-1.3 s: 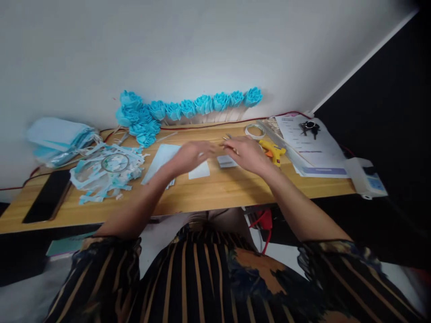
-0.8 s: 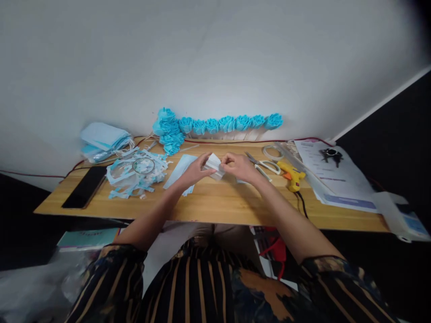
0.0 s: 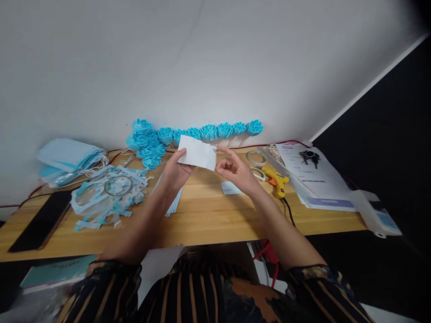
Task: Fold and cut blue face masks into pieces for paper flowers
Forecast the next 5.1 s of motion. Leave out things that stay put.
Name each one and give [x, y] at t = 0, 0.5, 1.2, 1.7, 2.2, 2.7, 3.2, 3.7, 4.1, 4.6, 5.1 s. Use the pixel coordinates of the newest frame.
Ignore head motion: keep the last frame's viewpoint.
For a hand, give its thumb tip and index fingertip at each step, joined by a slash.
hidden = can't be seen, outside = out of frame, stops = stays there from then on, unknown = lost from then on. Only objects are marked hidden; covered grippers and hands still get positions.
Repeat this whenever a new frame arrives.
blue and white face mask piece: [198, 153] [215, 168] [201, 175] [206, 175] [209, 176] [209, 179] [204, 169] [203, 166] [204, 168] [208, 175] [212, 174]
left hand: [186, 148]/[190, 143] [204, 158]/[208, 157] [204, 170]/[204, 170] [200, 164]/[207, 170] [208, 175]/[205, 176] [210, 179]/[209, 177] [203, 171]/[201, 172] [202, 168]/[198, 171] [204, 172]/[202, 176] [206, 178]/[204, 184] [206, 177]/[206, 181]
right hand: [217, 170]/[216, 148] [223, 169]/[217, 166] [206, 168]/[207, 169] [212, 168]/[211, 163] [211, 169]/[208, 160] [209, 171]/[206, 164] [205, 174]/[202, 158] [208, 173]/[203, 163] [205, 174]/[203, 164] [204, 175]/[202, 174] [214, 165]/[212, 165]

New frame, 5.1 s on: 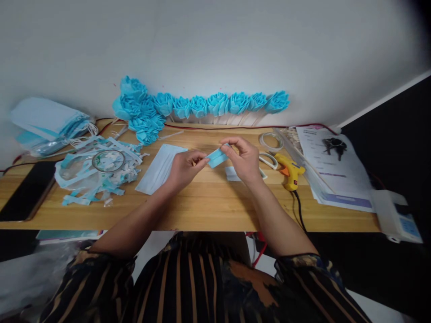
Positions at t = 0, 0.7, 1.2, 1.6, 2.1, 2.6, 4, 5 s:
blue and white face mask piece: [218, 157] [212, 164] [210, 154] [206, 150] [193, 142] [187, 138] [197, 145] [191, 143]
white-handled scissors: [263, 159] [263, 159] [263, 159] [263, 159] [255, 164] [253, 160] [209, 185] [221, 169]
left hand: [209, 159]/[208, 164] [211, 162]/[210, 162] [209, 154]/[202, 158] [207, 153]/[203, 153] [195, 142]/[191, 141] [184, 140]/[181, 138] [197, 145]/[196, 146] [193, 141]/[188, 143]
right hand: [220, 145]/[218, 145] [207, 157]/[202, 153] [211, 157]/[211, 132] [212, 156]/[210, 134] [243, 155]/[239, 147] [248, 161]/[254, 148] [220, 168]/[204, 168] [224, 149]/[203, 162]

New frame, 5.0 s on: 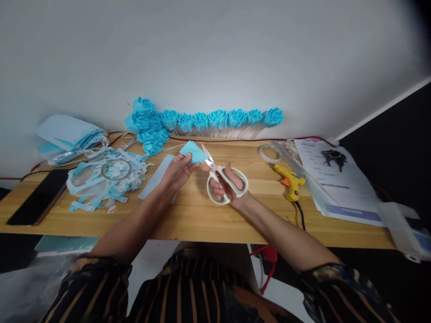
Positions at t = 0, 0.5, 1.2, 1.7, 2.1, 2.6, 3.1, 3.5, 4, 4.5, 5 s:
white-handled scissors: [217, 171] [221, 175] [208, 182] [207, 182] [205, 180] [206, 180] [206, 183] [207, 183] [207, 181] stops
left hand: [195, 151]/[191, 152] [196, 152]/[193, 149] [197, 151]/[192, 154] [198, 148]/[191, 152] [198, 148]/[191, 154] [198, 148]/[193, 154] [196, 147]/[191, 152] [198, 148]/[192, 153] [203, 152]/[199, 161] stops
right hand: [223, 158]/[204, 171] [220, 160]/[208, 175] [225, 171]/[204, 179] [223, 170]/[201, 178] [222, 172]/[201, 178] [221, 173]/[199, 178] [221, 173]/[199, 179] [220, 173]/[199, 180] [222, 172]/[201, 177] stops

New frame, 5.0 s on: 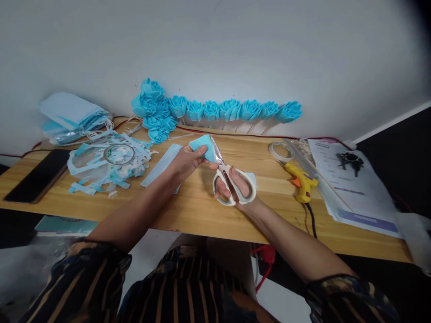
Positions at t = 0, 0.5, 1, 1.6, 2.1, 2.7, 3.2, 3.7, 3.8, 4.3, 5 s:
blue and white face mask piece: [203, 147] [203, 146] [200, 147] [200, 146] [203, 148] [203, 146] [202, 146] [199, 146] [199, 147] [198, 146] [196, 142]
left hand: [213, 145]/[206, 149] [209, 143]/[206, 150] [209, 142]/[203, 149] [207, 140]/[203, 147] [213, 146]/[207, 153] [209, 145]/[204, 150] [208, 143]/[205, 148] [205, 137]/[200, 145] [205, 135]/[200, 145] [204, 137]/[199, 145] [201, 133]/[196, 143]

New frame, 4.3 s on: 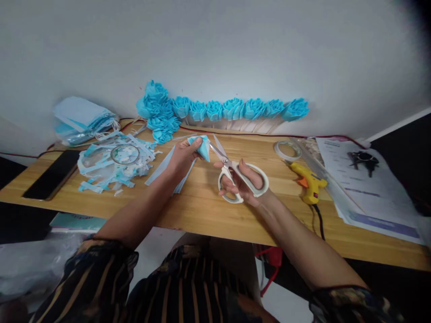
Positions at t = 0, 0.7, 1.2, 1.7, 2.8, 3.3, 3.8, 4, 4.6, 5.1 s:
blue and white face mask piece: [201, 146] [198, 143] [201, 146] [198, 147] [200, 147] [200, 146] [206, 143] [217, 150] [218, 160] [219, 162]
white-handled scissors: [230, 166] [233, 167] [232, 168] [234, 168] [229, 171] [230, 170] [245, 153] [253, 150] [237, 147] [244, 146]
left hand: [206, 137]/[202, 145] [203, 133]/[199, 143] [202, 130]/[201, 145] [194, 127]/[200, 145] [199, 127]/[201, 144] [198, 128]/[203, 143] [211, 143]/[209, 141] [219, 152]/[217, 154] [220, 161]/[212, 168] [222, 158]/[213, 165]
right hand: [239, 160]/[216, 168] [240, 162]/[213, 169] [237, 163]/[211, 170] [241, 163]/[214, 170] [234, 166]/[211, 172] [235, 165]/[213, 171] [240, 159]/[230, 145] [232, 159]/[240, 139] [214, 159]/[226, 141] [222, 158]/[233, 140]

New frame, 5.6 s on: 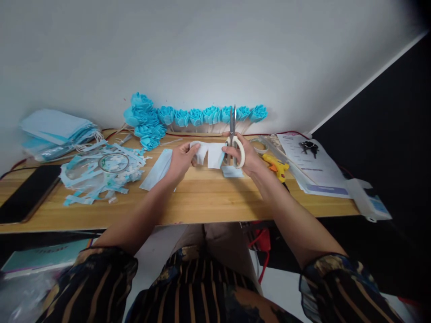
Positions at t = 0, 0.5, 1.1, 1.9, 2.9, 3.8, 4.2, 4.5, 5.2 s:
blue and white face mask piece: [209, 154] [209, 158] [191, 149] [195, 148] [198, 147] stops
white-handled scissors: [233, 138] [229, 138] [215, 172] [212, 165] [216, 159] [220, 158] stops
left hand: [203, 144]/[198, 151] [208, 151]/[202, 154] [195, 138]/[190, 144] [203, 143]/[198, 137] [199, 137]/[206, 143] [204, 143]/[202, 145] [206, 143]/[202, 144] [203, 142]/[201, 144] [206, 145]/[202, 146]
right hand: [219, 149]/[224, 136] [217, 147]/[221, 136] [214, 169]/[203, 176] [210, 163]/[200, 167] [220, 153]/[203, 163] [224, 157]/[207, 159] [224, 158]/[206, 161] [223, 160]/[206, 163] [233, 154]/[209, 160]

